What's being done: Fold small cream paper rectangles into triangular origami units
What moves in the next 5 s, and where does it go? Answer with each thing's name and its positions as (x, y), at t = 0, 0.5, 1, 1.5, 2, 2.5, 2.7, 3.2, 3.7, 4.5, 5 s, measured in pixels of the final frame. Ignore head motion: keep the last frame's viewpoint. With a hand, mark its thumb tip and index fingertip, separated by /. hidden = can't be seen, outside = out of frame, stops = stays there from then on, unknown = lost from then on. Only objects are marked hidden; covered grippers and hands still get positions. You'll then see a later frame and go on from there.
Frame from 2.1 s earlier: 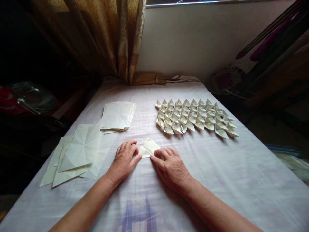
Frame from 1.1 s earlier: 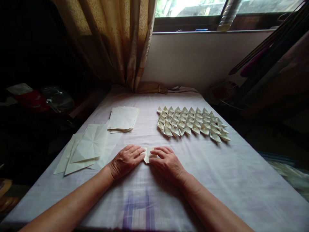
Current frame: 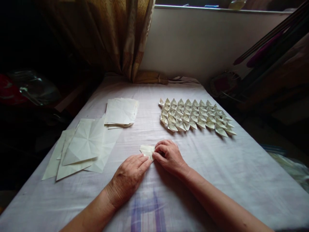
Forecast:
small folded cream paper: (148, 152) (148, 152) (147, 151) (147, 150) (149, 150) (151, 152) (149, 152) (150, 152) (151, 152) (156, 164) (160, 161)
left hand: (143, 168)/(152, 161) (145, 169)/(152, 163) (146, 169)/(153, 163) (145, 169)/(153, 162) (145, 169)/(154, 162) (147, 168)/(154, 163) (147, 168)/(154, 163) (150, 166)/(150, 164) (149, 159)/(149, 162) (149, 170)/(151, 169) (158, 154)/(159, 155)
right hand: (154, 153)/(155, 156) (154, 152)/(155, 155) (154, 152)/(155, 155) (154, 152)/(155, 155) (154, 154)/(156, 150) (163, 149)/(159, 148) (157, 160)/(152, 158) (158, 158)/(154, 158) (157, 158)/(153, 152) (160, 168)/(155, 166) (165, 161)/(163, 163)

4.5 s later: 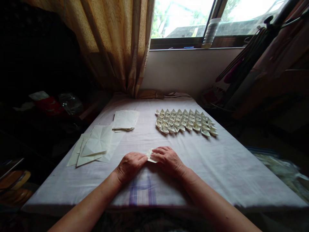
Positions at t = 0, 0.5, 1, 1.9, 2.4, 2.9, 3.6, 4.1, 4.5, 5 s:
left hand: (145, 159)/(147, 160) (152, 148)/(154, 150) (148, 155)/(150, 154) (149, 154)/(147, 158) (147, 153)/(147, 155) (147, 153)/(150, 154) (144, 154)/(146, 155) (146, 156)/(148, 153) (147, 155)/(149, 155) (148, 160)/(150, 155)
right hand: (154, 160)/(151, 158) (157, 153)/(156, 155) (157, 155)/(155, 156) (158, 151)/(161, 153) (158, 150)/(162, 153) (159, 149)/(160, 150) (162, 150)/(163, 149) (160, 152)/(159, 149) (161, 151)/(161, 152) (160, 153)/(159, 153)

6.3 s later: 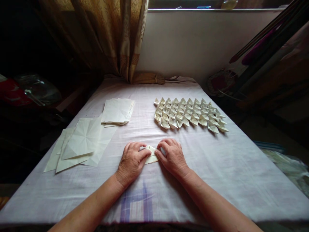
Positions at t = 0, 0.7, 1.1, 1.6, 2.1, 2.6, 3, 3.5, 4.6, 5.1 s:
small folded cream paper: (151, 155) (155, 153) (156, 147) (153, 149) (149, 151) (151, 149) (151, 149) (151, 148) (153, 148) (155, 144)
left hand: (147, 155)/(151, 153) (149, 152)/(147, 156) (153, 152)/(152, 150) (143, 151)/(144, 146) (142, 158)/(142, 160) (144, 150)/(142, 154) (144, 151)/(143, 153) (144, 151)/(145, 151) (147, 153)/(147, 149) (149, 148)/(149, 149)
right hand: (157, 150)/(158, 149) (163, 145)/(161, 149) (153, 150)/(154, 153) (153, 144)/(152, 146) (157, 153)/(154, 153) (159, 147)/(161, 151) (158, 147)/(162, 150) (157, 147)/(157, 149) (161, 148)/(161, 148) (160, 144)/(158, 145)

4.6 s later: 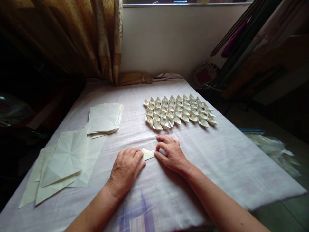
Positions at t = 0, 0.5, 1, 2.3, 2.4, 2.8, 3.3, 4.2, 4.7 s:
small folded cream paper: (148, 154) (149, 150) (150, 158) (149, 152) (149, 152) (148, 152) (148, 155) (148, 162) (150, 150)
left hand: (142, 161)/(142, 156) (143, 156)/(144, 156) (148, 157)/(149, 164) (146, 157)/(152, 151) (146, 158)/(152, 151) (145, 157)/(151, 152) (145, 158)/(148, 154) (148, 157)/(149, 158) (144, 154)/(143, 147)
right hand: (156, 152)/(156, 152) (154, 149)/(152, 151) (151, 152)/(151, 159) (150, 153)/(151, 154) (150, 153)/(151, 156) (149, 154)/(149, 156) (150, 156)/(149, 156) (149, 155)/(151, 159) (158, 138)/(160, 143)

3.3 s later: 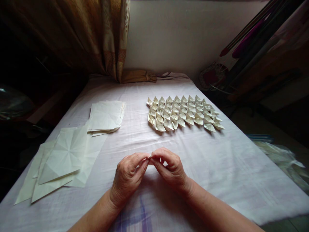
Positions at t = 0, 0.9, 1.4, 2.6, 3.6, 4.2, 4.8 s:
small folded cream paper: (150, 158) (150, 166) (152, 153) (149, 155) (146, 155) (147, 156) (146, 149)
left hand: (146, 161)/(150, 157) (150, 160)/(150, 161) (145, 157)/(144, 149) (140, 157)/(142, 156) (139, 155)/(140, 159) (136, 159)/(140, 159) (138, 155)/(140, 154)
right hand: (152, 159)/(151, 160) (151, 158)/(153, 163) (161, 141)/(162, 146) (156, 146)/(157, 151) (154, 153)/(159, 158) (154, 154)/(156, 156) (155, 152)/(154, 154)

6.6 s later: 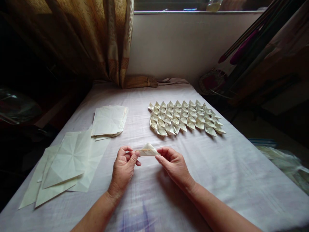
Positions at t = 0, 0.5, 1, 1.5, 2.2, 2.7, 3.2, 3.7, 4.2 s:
small folded cream paper: (148, 151) (149, 149) (150, 149) (150, 152) (151, 153) (151, 153) (150, 153) (149, 160) (150, 160)
left hand: (139, 150)/(133, 152) (142, 153)/(139, 152) (144, 153)/(140, 151) (145, 154)/(140, 154) (143, 159)/(145, 155) (144, 158)/(146, 156) (142, 157)/(144, 155) (144, 155)/(143, 156) (144, 156)/(142, 156)
right hand: (156, 156)/(156, 153) (156, 153)/(159, 153) (157, 152)/(157, 150) (157, 154)/(158, 155) (158, 154)/(159, 155) (158, 154)/(157, 154) (157, 156)/(155, 155) (155, 154)/(158, 162) (157, 152)/(159, 162)

